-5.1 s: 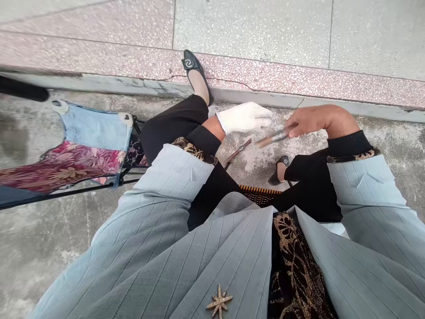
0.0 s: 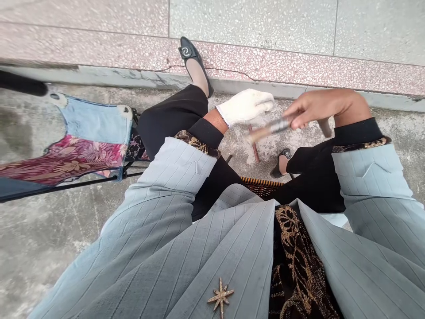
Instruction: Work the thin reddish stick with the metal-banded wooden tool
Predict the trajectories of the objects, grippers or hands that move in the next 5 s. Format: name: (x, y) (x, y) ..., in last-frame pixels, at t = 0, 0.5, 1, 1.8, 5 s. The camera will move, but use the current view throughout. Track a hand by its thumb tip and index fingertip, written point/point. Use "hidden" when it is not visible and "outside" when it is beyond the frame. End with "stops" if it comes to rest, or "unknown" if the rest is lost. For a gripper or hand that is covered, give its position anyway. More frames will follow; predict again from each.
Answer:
wooden tool with metal wire band: (287, 121) (295, 89) (306, 69) (299, 81) (293, 119)
thin reddish stick: (254, 144) (261, 144) (265, 139) (266, 138) hidden
left hand: (272, 104)/(271, 110) (277, 119)/(273, 123) (274, 107)/(271, 113) (273, 103)/(270, 111) (267, 101)/(264, 101)
right hand: (289, 121)/(284, 116) (287, 94)/(294, 98) (300, 88)/(304, 91) (295, 99)/(298, 101) (288, 121)/(287, 118)

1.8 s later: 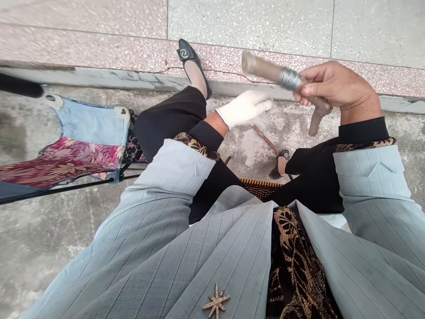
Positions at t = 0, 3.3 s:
wooden tool with metal wire band: (296, 82) (290, 120)
left hand: (271, 105)/(268, 112) (265, 103)/(262, 103)
right hand: (292, 100)/(295, 102) (285, 122)/(285, 119)

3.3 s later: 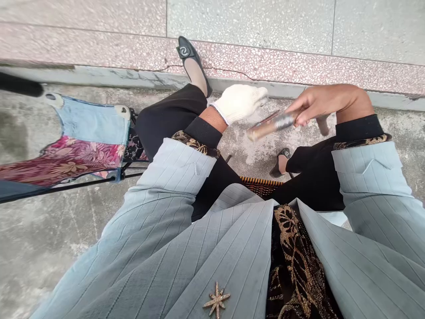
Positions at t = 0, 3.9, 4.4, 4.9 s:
wooden tool with metal wire band: (291, 118) (289, 88) (304, 59) (284, 123)
left hand: (265, 100)/(262, 101) (276, 116)/(271, 121) (274, 105)/(270, 113) (269, 104)/(266, 113)
right hand: (286, 119)/(286, 117) (278, 99)/(288, 101) (301, 69)/(304, 77) (283, 121)/(278, 120)

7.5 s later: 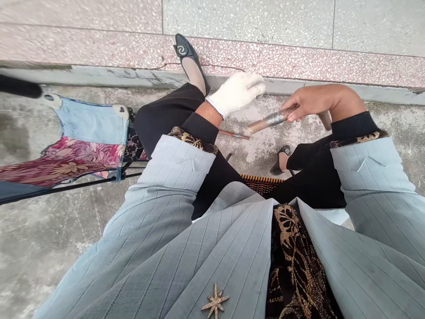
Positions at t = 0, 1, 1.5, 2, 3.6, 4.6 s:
wooden tool with metal wire band: (283, 115) (290, 87) (293, 71) (292, 95) (289, 114) (279, 111)
thin reddish stick: (234, 135) (236, 140) (237, 141) (236, 139) (239, 145) (253, 144)
left hand: (262, 88)/(258, 99) (271, 109)/(265, 115) (277, 113)/(274, 120) (272, 98)/(270, 109) (272, 93)/(269, 104) (271, 100)/(268, 109)

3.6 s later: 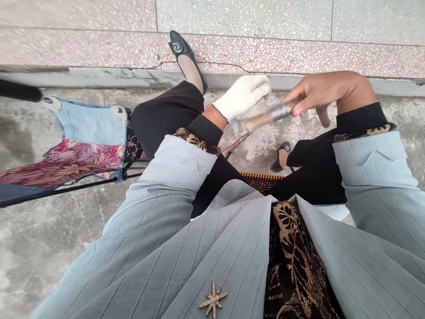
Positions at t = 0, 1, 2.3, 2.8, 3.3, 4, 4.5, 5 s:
wooden tool with metal wire band: (287, 109) (277, 107) hidden (299, 49) (285, 82) (280, 106) (274, 123) (278, 121)
thin reddish stick: (238, 143) (252, 141) (260, 135) (270, 133) (268, 132) (269, 133) (257, 129) (262, 128)
left hand: (269, 89)/(266, 100) (269, 96)/(266, 105) (273, 108)/(270, 112) (273, 109)/(269, 112) (261, 98)/(262, 102) (259, 116)/(258, 122) (255, 114)/(255, 120) (258, 111)/(259, 117)
right hand: (291, 108)/(298, 101) (278, 110)/(285, 109) unknown

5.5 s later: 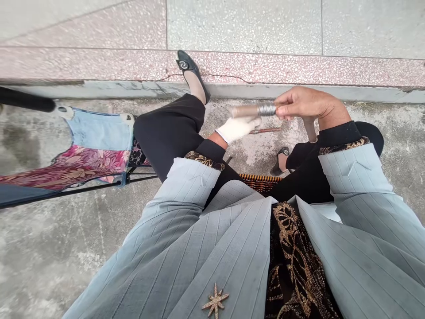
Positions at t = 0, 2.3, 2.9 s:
wooden tool with metal wire band: (273, 111) (275, 86) (274, 111)
thin reddish stick: (265, 130) (247, 126) (241, 132)
left hand: (261, 118)/(258, 126) (263, 128)/(260, 131) (257, 109)/(254, 120)
right hand: (269, 118)/(278, 120) (273, 92)/(278, 96) (277, 121)/(272, 124)

